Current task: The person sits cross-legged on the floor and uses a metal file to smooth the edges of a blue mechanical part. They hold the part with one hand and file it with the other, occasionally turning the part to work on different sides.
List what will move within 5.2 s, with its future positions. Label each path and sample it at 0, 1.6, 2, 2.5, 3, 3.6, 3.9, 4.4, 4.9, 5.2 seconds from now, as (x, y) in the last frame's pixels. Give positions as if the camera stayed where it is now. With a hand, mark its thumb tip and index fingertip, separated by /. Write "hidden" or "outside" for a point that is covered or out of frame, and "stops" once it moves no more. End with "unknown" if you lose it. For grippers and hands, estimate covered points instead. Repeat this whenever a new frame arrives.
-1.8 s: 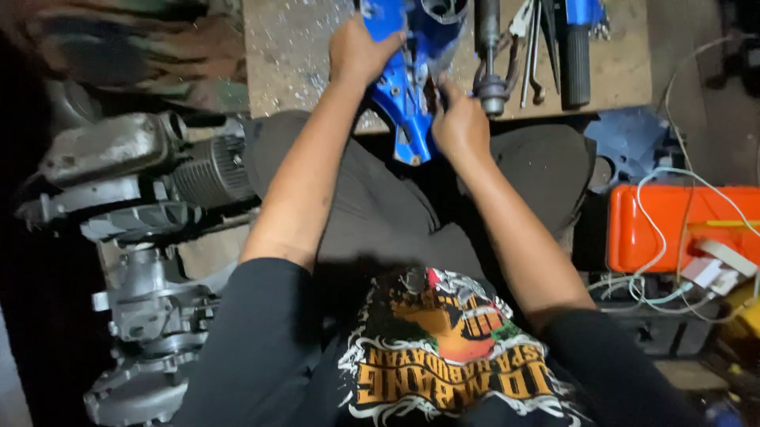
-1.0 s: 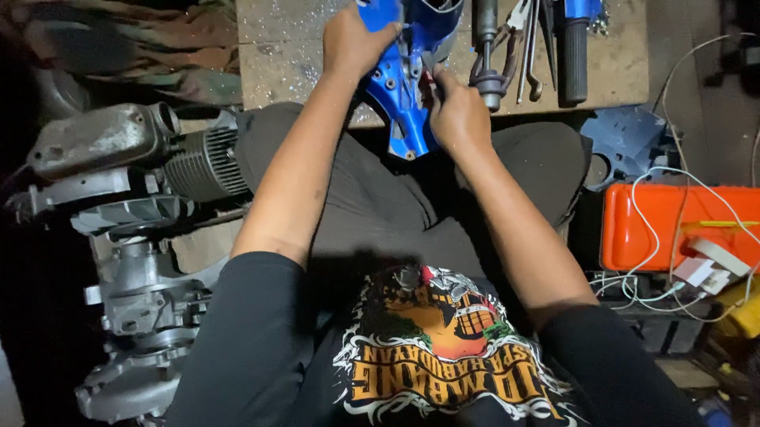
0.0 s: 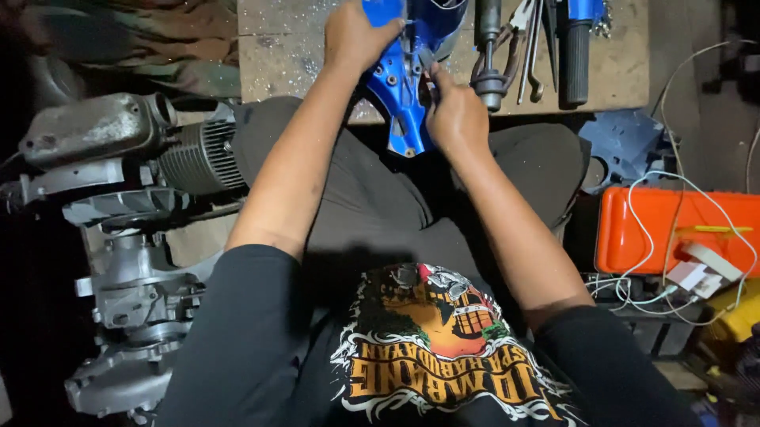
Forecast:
flat metal file: (427, 63) (427, 58) (420, 65) (423, 53) (437, 69) (443, 74) (443, 60) (451, 98) (439, 99) (438, 97)
right hand: (444, 106)/(434, 67) (443, 99)/(433, 56) (440, 90)/(420, 52) (434, 84)/(425, 51) (445, 83)/(441, 66) (453, 96)/(453, 73) (463, 74)/(456, 47) (463, 117)/(458, 91) (450, 113)/(441, 97) (451, 115)/(445, 101)

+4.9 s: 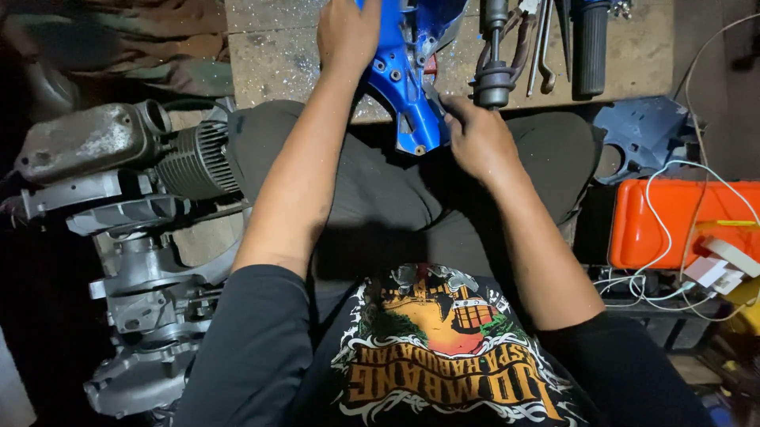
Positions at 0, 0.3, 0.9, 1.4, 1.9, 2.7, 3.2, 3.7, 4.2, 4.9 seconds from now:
blue metal handlebar housing: (410, 38) (409, 35) (405, 35) (394, 29) (380, 36) (379, 32) (377, 28) (388, 27) (402, 28) (409, 29)
flat metal file: (438, 104) (437, 102) (439, 102) (382, 33) (375, 17) (378, 10) outside (395, 8) (397, 11) (393, 47)
left hand: outside outside/(358, 12) outside outside/(367, 11) outside/(361, 13) outside/(340, 18) outside/(338, 15) outside/(342, 14) outside outside
right hand: (450, 120)/(441, 101) (452, 121)/(446, 105) (453, 121)/(447, 96) (396, 54)/(391, 24) (392, 44)/(385, 13) (406, 47)/(385, 0) (399, 34)/outside (415, 43)/(406, 3) (419, 42)/(408, 7) (419, 85)/(406, 38)

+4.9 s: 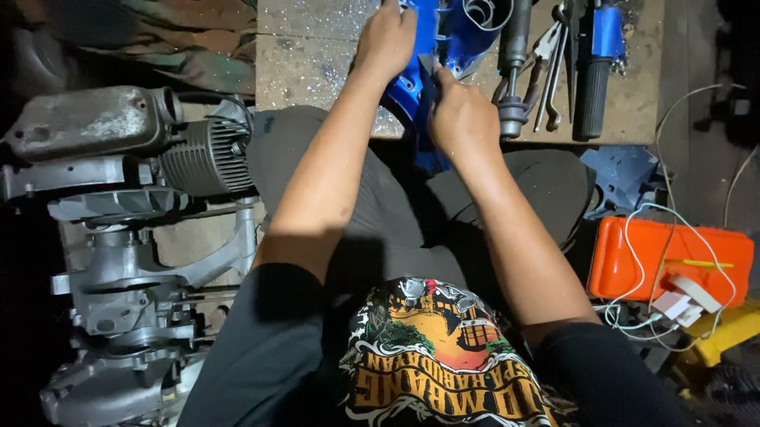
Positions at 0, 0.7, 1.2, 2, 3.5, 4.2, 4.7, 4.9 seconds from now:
blue metal handlebar housing: (437, 53) (441, 53) (437, 46) (444, 61) (444, 28) outside outside outside
flat metal file: (429, 68) (436, 82) (434, 53) hidden (521, 12) outside (463, 30) (476, 39)
left hand: (407, 10)/(406, 5) (417, 12)/(403, 7) (413, 13)/(401, 16) (466, 42)/outside (454, 21)/outside outside outside outside
right hand: (450, 106)/(440, 61) (446, 111)/(445, 81) (450, 93)/(446, 50) (533, 28)/(540, 11) (501, 18)/(485, 20) outside (440, 44)/(427, 40) (452, 51)/(441, 54)

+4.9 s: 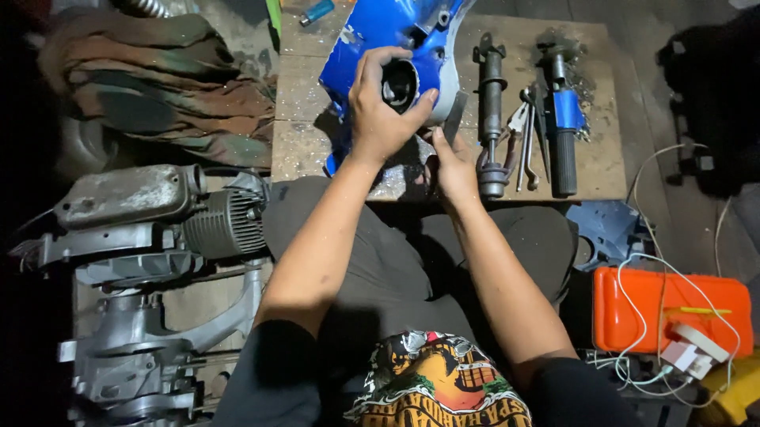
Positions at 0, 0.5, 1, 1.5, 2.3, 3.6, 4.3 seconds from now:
blue metal handlebar housing: (394, 62) (417, 81) (458, 110) (427, 117) (412, 140) (395, 146) (397, 145)
flat metal file: (454, 119) (544, 80) (525, 153) (469, 223) (441, 238) (434, 142) (429, 128)
left hand: (429, 89)/(406, 57) (448, 112)/(427, 78) (478, 124)/(442, 95) (406, 92)/(401, 76) (401, 94)/(407, 115) (403, 129)/(391, 121) (409, 119)/(415, 89)
right hand: (435, 128)/(427, 130) (534, 89)/(498, 89) (535, 76)/(530, 95) (471, 165)/(467, 160) (435, 194)/(431, 204) (442, 158)/(448, 140) (457, 161)/(442, 120)

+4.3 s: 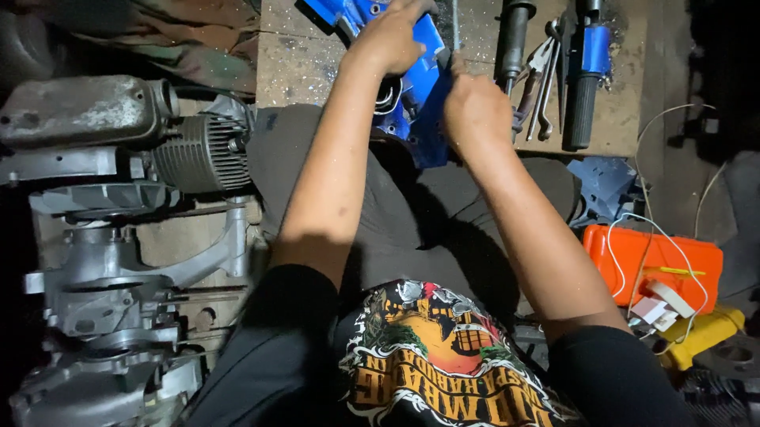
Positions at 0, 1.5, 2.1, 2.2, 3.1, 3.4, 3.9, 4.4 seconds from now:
flat metal file: (445, 61) (448, 51) (441, 47) (444, 51) (438, 46) (436, 43) (441, 46) (437, 37)
left hand: (422, 48)/(433, 8) (420, 62)/outside (421, 63)/outside (421, 63)/outside (420, 65)/outside (416, 65)/outside (419, 63)/outside (413, 62)/outside
right hand: (474, 103)/(461, 52) (468, 76)/(460, 73) (465, 72)/(454, 36) (463, 72)/(457, 48) (460, 68)/(450, 38) (458, 67)/(448, 39) (464, 64)/(454, 39) (457, 57)/(449, 27)

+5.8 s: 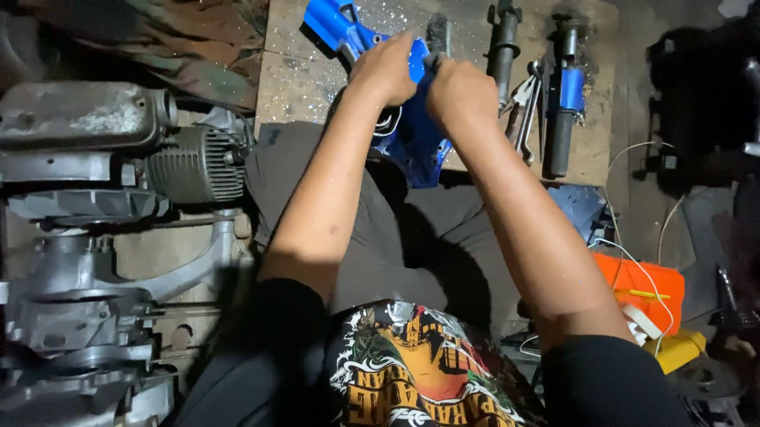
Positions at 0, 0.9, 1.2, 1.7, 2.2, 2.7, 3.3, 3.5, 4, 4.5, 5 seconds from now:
flat metal file: (431, 62) (433, 64) (433, 72) (423, 51) (430, 61) (427, 56) (430, 58) (428, 53) (426, 55) (424, 47) (424, 55)
left hand: (402, 83)/(417, 29) (411, 83)/(412, 30) (405, 81)/(412, 29) (398, 78)/(412, 26) (402, 76)/(411, 28) (403, 75)/(414, 29) (404, 79)/(411, 25) (400, 76)/(413, 27) (399, 78)/(406, 38) (397, 74)/(400, 48) (396, 74)/(398, 48)
right hand: (447, 84)/(441, 81) (449, 86)/(446, 91) (452, 85)/(446, 94) (443, 73)/(434, 63) (443, 81)/(441, 88) (443, 75)/(436, 74) (450, 83)/(444, 86) (447, 76)/(441, 77) (442, 75)/(440, 76) (441, 69)/(443, 72) (438, 77)/(437, 86)

